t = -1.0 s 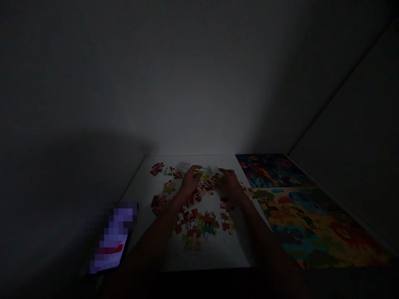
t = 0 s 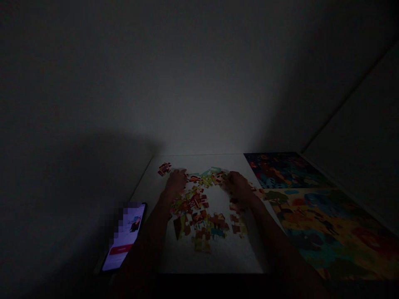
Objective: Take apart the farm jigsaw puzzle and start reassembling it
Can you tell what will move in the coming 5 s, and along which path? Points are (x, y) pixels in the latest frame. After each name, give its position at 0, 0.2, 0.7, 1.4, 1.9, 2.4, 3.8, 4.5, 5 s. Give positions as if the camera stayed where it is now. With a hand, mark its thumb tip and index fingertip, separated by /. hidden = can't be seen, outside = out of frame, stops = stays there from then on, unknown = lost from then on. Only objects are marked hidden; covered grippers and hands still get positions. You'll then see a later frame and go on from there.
pile of farm jigsaw pieces: (204, 208) (204, 207) (204, 207) (205, 208) (205, 207) (204, 206) (208, 193) (204, 179) (209, 181)
left hand: (188, 177)/(186, 171) (190, 177)/(188, 171) (195, 182)/(192, 175) (190, 179)/(192, 177) (191, 190)/(190, 185) (199, 220)/(198, 203) (211, 228)/(204, 204) (233, 216)/(232, 196) (193, 182)/(193, 176)
right hand: (223, 180)/(228, 181) (224, 179)/(227, 182) (229, 171)/(232, 172) (234, 169)/(236, 168) (236, 169)/(237, 169) (230, 183)/(228, 182) (229, 194)/(240, 183) (219, 175)/(215, 174) (225, 182)/(232, 174)

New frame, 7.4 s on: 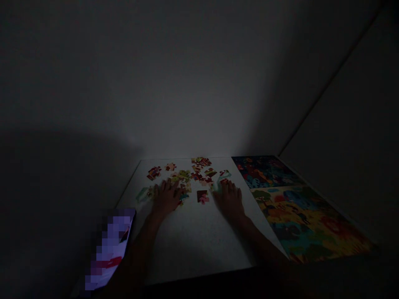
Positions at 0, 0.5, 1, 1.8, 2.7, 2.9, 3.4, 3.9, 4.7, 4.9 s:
pile of farm jigsaw pieces: (187, 179) (187, 176) (187, 175) (191, 174) (193, 173) (191, 174) (185, 179) (188, 177) (178, 174) (177, 173)
mint corner piece with red patch: (224, 174) (226, 162) stops
left hand: (179, 190)/(179, 183) (219, 219)/(215, 202) (228, 206)/(230, 193) (202, 213)/(202, 201) (198, 174)/(202, 170) (190, 184)/(191, 178) (208, 232)/(205, 211) (216, 198)/(217, 185) (200, 201)/(194, 186) (202, 191)/(196, 179)
right hand: (215, 192)/(223, 182) (218, 172)/(211, 172) (221, 212)/(227, 196) (204, 175)/(209, 170) (216, 199)/(223, 185) (217, 186)/(225, 177) (208, 181)/(205, 176) (228, 200)/(227, 189) (205, 172)/(204, 168) (202, 191)/(201, 182)

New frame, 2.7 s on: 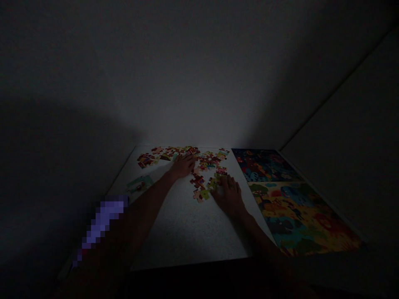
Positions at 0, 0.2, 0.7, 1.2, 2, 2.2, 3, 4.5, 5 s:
pile of farm jigsaw pieces: (190, 163) (188, 163) (181, 169) (184, 167) (174, 163) (173, 162) (175, 159) (171, 162) (171, 162)
mint corner piece with red patch: (224, 151) (224, 151) (224, 151) (224, 151) (224, 151) (224, 151) (224, 150) (212, 192) (204, 198)
left hand: (195, 164)/(199, 161) (186, 174)/(188, 167) (201, 222)/(199, 202) (212, 190)/(214, 177) (195, 192)/(190, 176) (198, 182)/(193, 169) (191, 184)/(190, 173) (195, 209)/(203, 193) (198, 212)/(202, 197)
right hand: (212, 190)/(220, 177) (214, 177)/(223, 169) (205, 172)/(202, 167) (224, 192)/(224, 181) (203, 162)/(201, 159) (198, 182)/(197, 173) (215, 157)/(214, 153) (185, 216)/(183, 191) (209, 206)/(202, 196)

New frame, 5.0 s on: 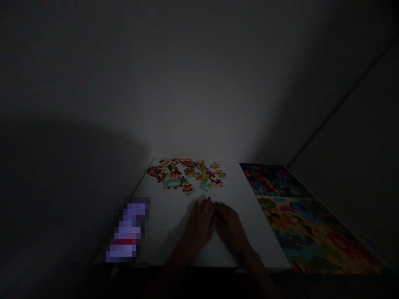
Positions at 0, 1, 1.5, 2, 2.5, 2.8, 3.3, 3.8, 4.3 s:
mint corner piece with red patch: (215, 206) (199, 218) hidden hidden hidden hidden hidden hidden hidden
mint and lime jigsaw piece: (205, 187) (201, 196) (202, 216) (204, 220) (200, 219) (201, 219) (197, 211) hidden hidden
red roof jigsaw piece: (188, 189) (188, 189) (188, 189) (201, 196) (209, 200) (210, 201) (201, 201) (199, 210) hidden
orange and red jigsaw piece: hidden (217, 181) (217, 181) (217, 181) (217, 181) (217, 181) (217, 181) (218, 179) (199, 208)
left hand: (210, 218)/(214, 205) (197, 230)/(191, 208) (199, 229)/(201, 220) (200, 230)/(200, 214) (195, 229)/(194, 217) (194, 226)/(194, 214) (195, 215)/(195, 203) (193, 217)/(199, 204) (193, 216)/(198, 209)
right hand: (220, 214)/(213, 204) (204, 206)/(206, 201) (189, 195)/(191, 185) (199, 204)/(201, 190) (207, 207)/(207, 194) (213, 211)/(212, 199) (203, 209)/(205, 201) (217, 177)/(216, 177) (204, 190)/(203, 180)

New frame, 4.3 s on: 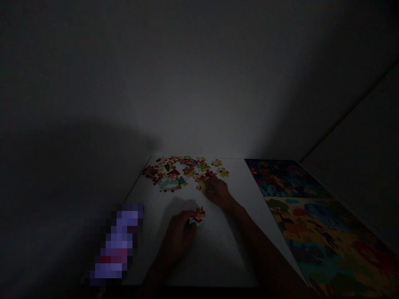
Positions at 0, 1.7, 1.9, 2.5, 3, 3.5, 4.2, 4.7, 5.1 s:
orange and red jigsaw piece: (198, 215) (196, 216) (195, 217) (196, 217) (191, 215) (182, 214) hidden hidden hidden
yellow and peach jigsaw piece: (218, 163) (218, 163) (218, 163) (216, 163) (228, 168) (193, 206) (188, 214) (179, 220) (180, 223)
mint patterned jigsaw piece: (180, 181) (180, 181) (180, 181) (180, 181) (180, 181) (180, 181) (180, 181) (176, 187) (175, 188)
left hand: (192, 224)/(197, 215) (190, 222)/(195, 209) (190, 222)/(196, 211) (193, 223)/(196, 210) (188, 221)/(193, 208) (180, 218)/(185, 203) (185, 218)/(190, 206) (176, 224)/(180, 212) (177, 227)/(182, 217)
right hand: (204, 191)/(203, 180) (226, 177)/(222, 172) (236, 175)/(234, 170) (214, 164)/(221, 162) (225, 167)/(231, 164) (192, 210)/(199, 209) (191, 192)/(189, 191) (182, 191)/(179, 184) (172, 194)/(177, 182)

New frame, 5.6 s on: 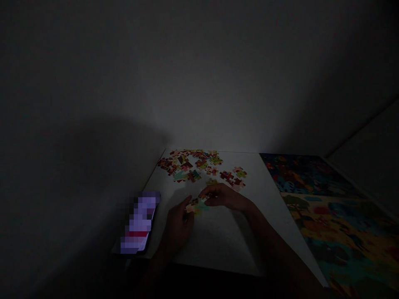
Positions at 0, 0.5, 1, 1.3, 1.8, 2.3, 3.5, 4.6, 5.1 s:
mint patterned jigsaw piece: (199, 200) (192, 211) (199, 214) (198, 216) (197, 214) (192, 209) hidden hidden hidden
mint sky jigsaw piece: (179, 176) (179, 176) (179, 178) (185, 186) (196, 197) (201, 195) (199, 212) (199, 213) (196, 209)
teal and orange jigsaw piece: (194, 176) (194, 176) (194, 176) (194, 176) (194, 176) (194, 176) (193, 176) (173, 182) (173, 182)
pink and green jigsaw piece: (212, 171) (212, 171) (212, 171) (212, 171) (212, 171) (212, 171) hidden (195, 172) (196, 186)
left hand: (190, 212)/(191, 197) (192, 218)/(194, 201) (195, 221)/(200, 208) (195, 221)/(199, 213) (193, 219)/(196, 210) (191, 213)/(192, 204) (197, 218)/(199, 210) (198, 218)/(198, 211) (195, 214)/(196, 207)
right hand: (205, 204)/(200, 198) (195, 213)/(193, 207) (180, 184)/(179, 178) (187, 194)/(184, 188) (203, 202)/(197, 199) (205, 202)/(207, 193) (197, 185)/(196, 178) (205, 171)/(201, 167) (194, 182)/(198, 166)

